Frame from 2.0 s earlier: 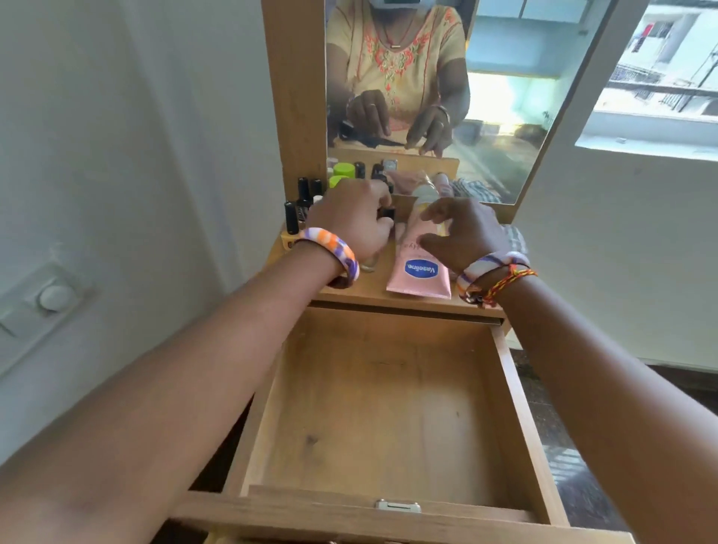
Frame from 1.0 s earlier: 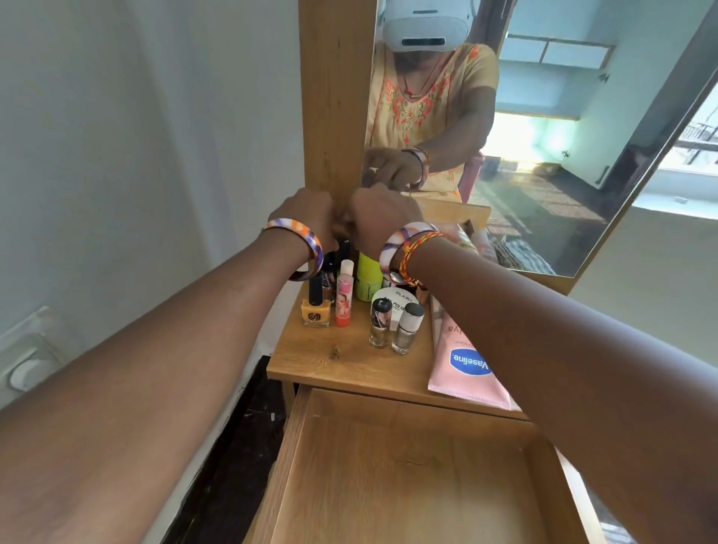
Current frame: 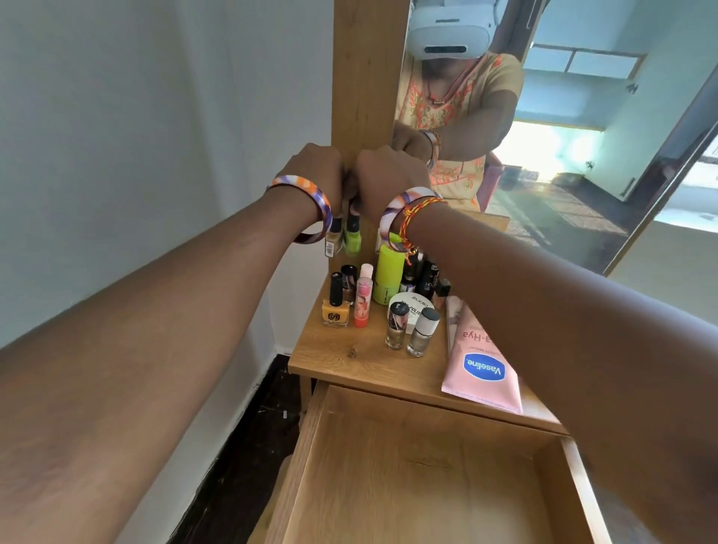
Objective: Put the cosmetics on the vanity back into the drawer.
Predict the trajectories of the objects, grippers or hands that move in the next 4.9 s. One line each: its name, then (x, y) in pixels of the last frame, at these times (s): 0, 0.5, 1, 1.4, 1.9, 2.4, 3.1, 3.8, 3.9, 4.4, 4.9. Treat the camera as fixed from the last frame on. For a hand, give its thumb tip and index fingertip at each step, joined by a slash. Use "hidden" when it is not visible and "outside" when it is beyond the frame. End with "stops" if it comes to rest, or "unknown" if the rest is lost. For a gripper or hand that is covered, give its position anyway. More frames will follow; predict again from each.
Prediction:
beige nail polish with black cap: (333, 239) (369, 304) (347, 433) (332, 430) (331, 432) (331, 418) stops
green nail polish with black cap: (353, 234) (395, 323) (378, 427) (351, 427) (348, 424) stops
small black bottle with white label: (408, 278) (408, 278) (408, 278) (408, 278) (408, 278) (408, 278) hidden hidden hidden (420, 237) (355, 412)
tall black cosmetic tube: (427, 280) (427, 280) (427, 280) (427, 280) (427, 280) (427, 280) (427, 280) (430, 282) (430, 279) (450, 238) (390, 412)
left hand: (334, 192)/(326, 190) (371, 257)/(360, 254) (352, 414)/(353, 400) (333, 382)/(340, 393) (331, 390)/(334, 395) (349, 323)/(342, 326) (417, 246)/(413, 233) (417, 235)/(414, 242) (416, 237)/(413, 244) (425, 201)/(420, 193) (375, 384)/(365, 377)
right hand: (351, 179)/(355, 184) (388, 272)/(393, 243) (388, 393)/(387, 382) (370, 397)/(362, 392) (364, 401)/(357, 398) (381, 318)/(367, 321) (429, 259)/(432, 239) (420, 253)/(427, 249) (420, 251)/(424, 248) (443, 192)/(449, 188) (378, 356)/(404, 349)

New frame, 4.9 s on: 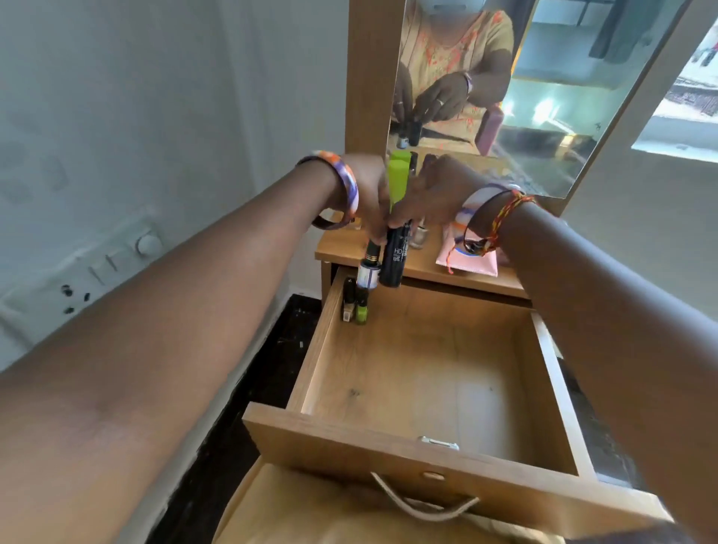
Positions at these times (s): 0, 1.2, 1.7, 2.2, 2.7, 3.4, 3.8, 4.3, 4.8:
small black bottle with white label: (368, 269) (332, 362) stops
tall black cosmetic tube: (394, 255) (349, 364) (350, 362) stops
orange nail polish with black cap: (349, 213) (349, 213) (349, 213) (349, 213) (349, 213) (349, 213) (353, 192) (379, 161) (358, 147)
left hand: (383, 243)/(376, 233) (340, 339)/(344, 329) (339, 339)/(339, 329) (343, 347)/(341, 330) (375, 165)/(368, 157) (351, 194)/(352, 183) (362, 158)/(355, 155) (393, 111)/(371, 116) (371, 93)/(348, 98)
right hand: (385, 221)/(405, 221) (347, 351)/(351, 341) (349, 351)/(352, 337) (347, 353)/(349, 338) (391, 190)/(386, 181) (386, 186)/(378, 169) (419, 167)/(408, 152) (406, 161)/(395, 149) (380, 171)/(374, 174)

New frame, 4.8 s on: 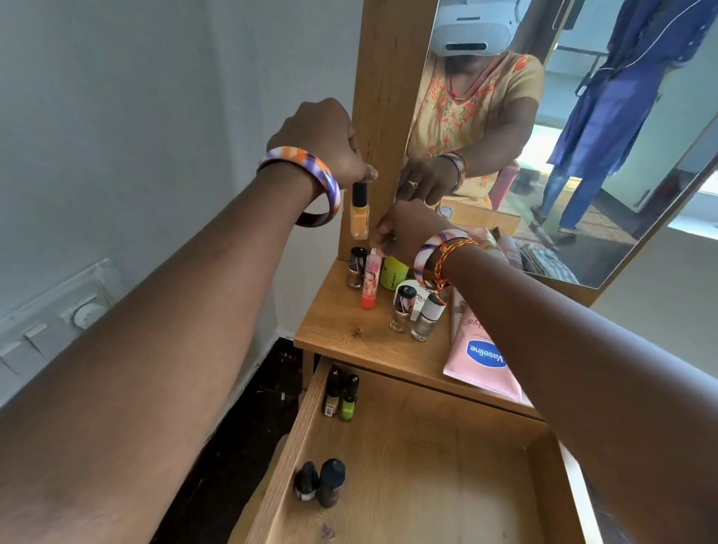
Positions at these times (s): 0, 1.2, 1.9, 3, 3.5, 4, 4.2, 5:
orange nail polish with black cap: (359, 216) (362, 234) (357, 232) (326, 431) (323, 438) (321, 443) (320, 443) (324, 430)
dark nail polish with white cap: hidden hidden (393, 236) (348, 434) (343, 433) stops
left hand: (379, 158)/(351, 159) (380, 175)/(358, 178) (381, 167)/(351, 165) (334, 392)/(338, 389) (324, 386)/(333, 383) (326, 382)/(328, 383) (327, 384)/(329, 387) (337, 263)/(363, 223)
right hand: (383, 241)/(377, 241) (387, 239)/(380, 229) (401, 191)/(403, 190) (352, 401)/(367, 393) (343, 408)/(352, 405) (350, 416)/(347, 405) (347, 418)/(345, 408) (443, 280)/(425, 270)

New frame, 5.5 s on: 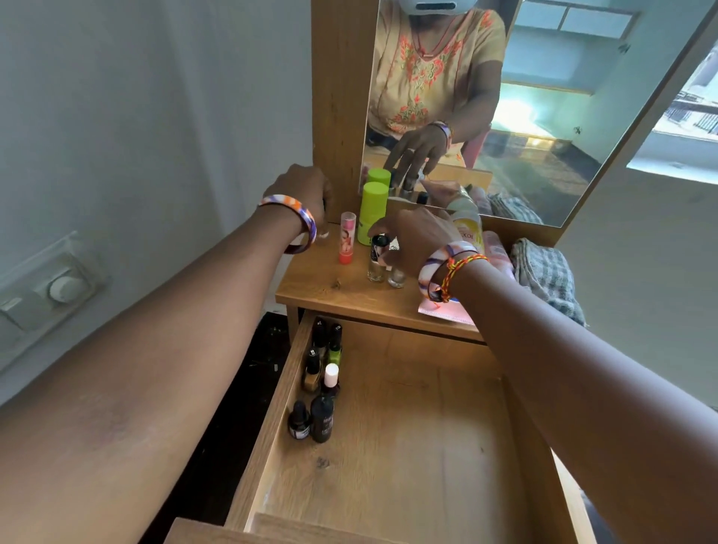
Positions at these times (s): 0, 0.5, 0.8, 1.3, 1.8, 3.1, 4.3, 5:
clear nail polish with dark patterned cap: (323, 225) (311, 297) (303, 442) hidden hidden (278, 486) stops
clear nail polish with dark patterned cap: (378, 258) (365, 286) (327, 466) hidden hidden (302, 489) stops
clear nail polish with silver cap: (397, 273) (397, 273) (397, 273) (397, 273) (397, 273) (394, 275) (319, 444) (304, 452)
left hand: (316, 215)/(329, 210) (327, 270)/(321, 264) (316, 427)/(319, 403) (276, 437)/(283, 443) (286, 443)/(293, 434) (408, 251)/(391, 247) (306, 370)/(294, 379) (302, 372)/(293, 385)
right hand: (382, 248)/(366, 228) (371, 280)/(369, 260) (331, 449)/(341, 442) (304, 469)/(306, 441) (311, 462)/(310, 431) (394, 273)/(389, 235) (314, 433)/(298, 408) (284, 433)/(259, 412)

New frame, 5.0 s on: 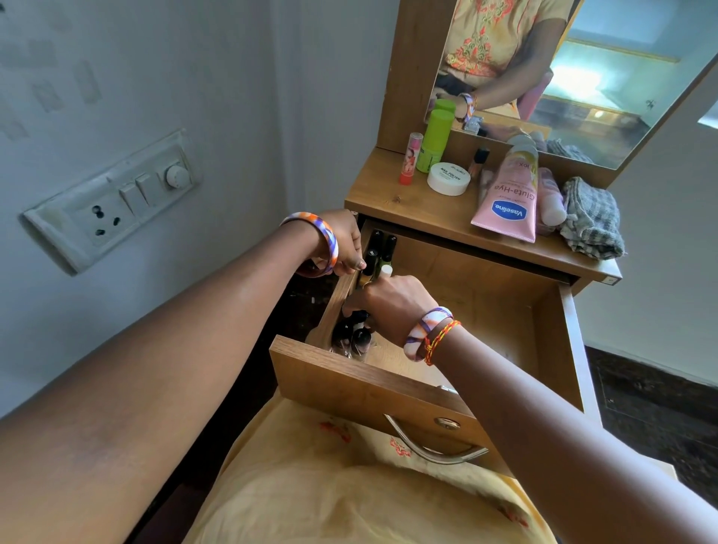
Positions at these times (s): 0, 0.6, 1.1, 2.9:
lime green roll-on bottle: (433, 140) (433, 140) (433, 140) (432, 269)
left hand: (365, 261)/(358, 268) (383, 247)/(378, 253) (412, 142)/(411, 120) (414, 278)/(407, 271)
right hand: (350, 301)/(329, 286) (360, 295)/(334, 281) (461, 165)/(441, 154) (439, 247)/(421, 230)

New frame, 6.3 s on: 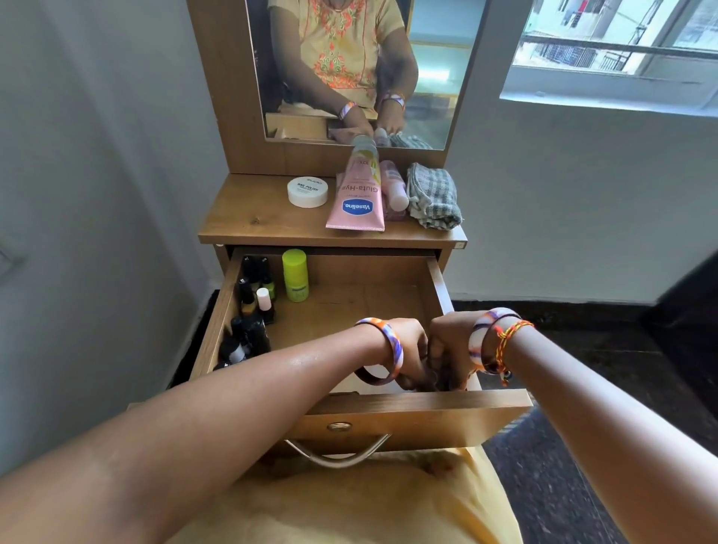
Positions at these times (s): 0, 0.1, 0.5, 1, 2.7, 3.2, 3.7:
pink Vaseline lotion tube: (359, 190) (359, 190) (359, 190) (358, 189) (395, 315) (403, 325) (410, 333)

